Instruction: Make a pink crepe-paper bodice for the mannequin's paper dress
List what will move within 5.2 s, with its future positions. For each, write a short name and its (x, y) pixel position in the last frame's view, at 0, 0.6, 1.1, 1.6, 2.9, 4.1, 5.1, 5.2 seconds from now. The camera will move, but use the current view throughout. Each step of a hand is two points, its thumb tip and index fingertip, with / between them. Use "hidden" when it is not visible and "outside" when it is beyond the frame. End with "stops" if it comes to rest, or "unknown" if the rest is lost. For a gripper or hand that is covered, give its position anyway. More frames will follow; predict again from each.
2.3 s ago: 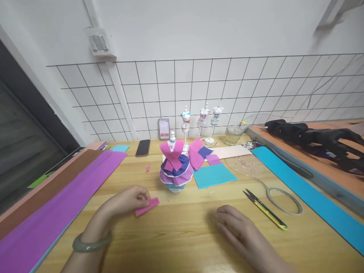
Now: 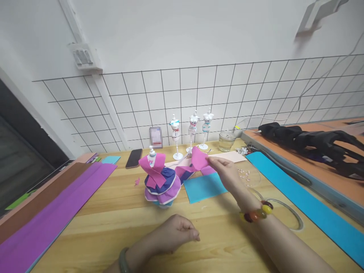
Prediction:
long pink crepe-paper strip: (198, 159) (235, 234) (238, 205) (237, 172) (218, 177) stops
navy crepe-paper strip: (185, 175) (185, 175) (185, 175) (185, 175) (188, 168) (223, 175) (228, 232) (219, 224)
left hand: (200, 233)/(199, 244) (195, 226)/(203, 241) (208, 248)/(208, 261) (210, 252)/(208, 264) (208, 254)/(210, 261) (211, 253)/(209, 248) (197, 226)/(200, 219) (194, 220)/(196, 216)
right hand: (209, 159)/(205, 159) (254, 236)/(244, 227) (261, 202)/(252, 192) (260, 147)/(259, 135) (193, 158)/(191, 153) (253, 170)/(251, 175) unknown

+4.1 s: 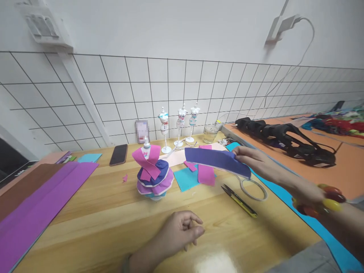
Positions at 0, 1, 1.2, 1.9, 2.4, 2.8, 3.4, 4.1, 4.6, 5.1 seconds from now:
navy crepe-paper strip: (216, 161) (218, 209) (211, 204) (208, 199) (209, 196) (207, 198) (205, 199) (195, 197) stops
left hand: (205, 231)/(202, 227) (192, 210)/(194, 204) (189, 206)/(189, 202) (194, 217)/(190, 213) (191, 207)/(188, 210) (193, 217)/(189, 217) (191, 214)/(186, 213) (189, 212)/(184, 212) stops

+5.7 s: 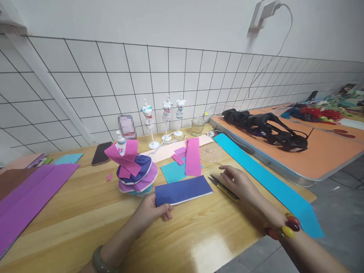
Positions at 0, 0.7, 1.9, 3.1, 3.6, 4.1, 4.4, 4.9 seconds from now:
long pink crepe-paper strip: (193, 156) (193, 156) (193, 156) (171, 157) (170, 160) stops
navy crepe-paper strip: (183, 191) (183, 191) (196, 207) (195, 213) stops
left hand: (173, 205)/(169, 206) (173, 205)/(169, 207) (147, 264)/(153, 240) (131, 165)/(125, 149) (132, 165)/(122, 148) (130, 163)/(119, 144) stops
right hand: (220, 174)/(217, 172) (225, 172)/(221, 167) (177, 216)/(181, 215) (179, 169)/(176, 167) (189, 169)/(188, 170) (183, 168)/(181, 168) (180, 168)/(177, 166) (163, 168)/(159, 160)

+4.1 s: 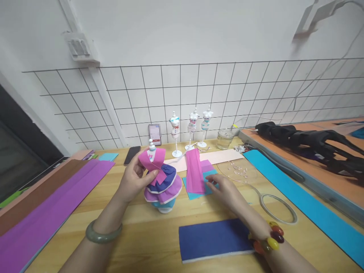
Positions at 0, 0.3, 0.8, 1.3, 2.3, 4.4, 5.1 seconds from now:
navy crepe-paper strip: (217, 239) (217, 239) (217, 239) (217, 239) (217, 239) (199, 219) (197, 222)
right hand: (208, 183)/(205, 182) (205, 183)/(201, 180) (190, 181)/(186, 172) (186, 170)/(181, 159) (201, 161)/(197, 152) (201, 209)/(193, 210) (201, 211)/(193, 211)

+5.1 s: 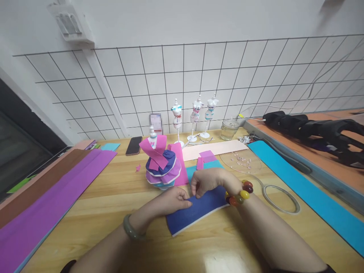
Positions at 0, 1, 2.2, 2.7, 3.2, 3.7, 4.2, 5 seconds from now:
left hand: (192, 206)/(182, 206) (193, 210)/(180, 205) (188, 210)/(188, 205) (189, 212)/(187, 208) (189, 213)/(186, 209) (189, 217)/(187, 208) (192, 201)/(188, 206) (189, 208)/(179, 208)
right hand: (202, 200)/(194, 199) (192, 198)/(191, 196) (201, 203)/(192, 198) (201, 201)/(193, 198) (197, 202)/(192, 200) (200, 204)/(191, 200) stops

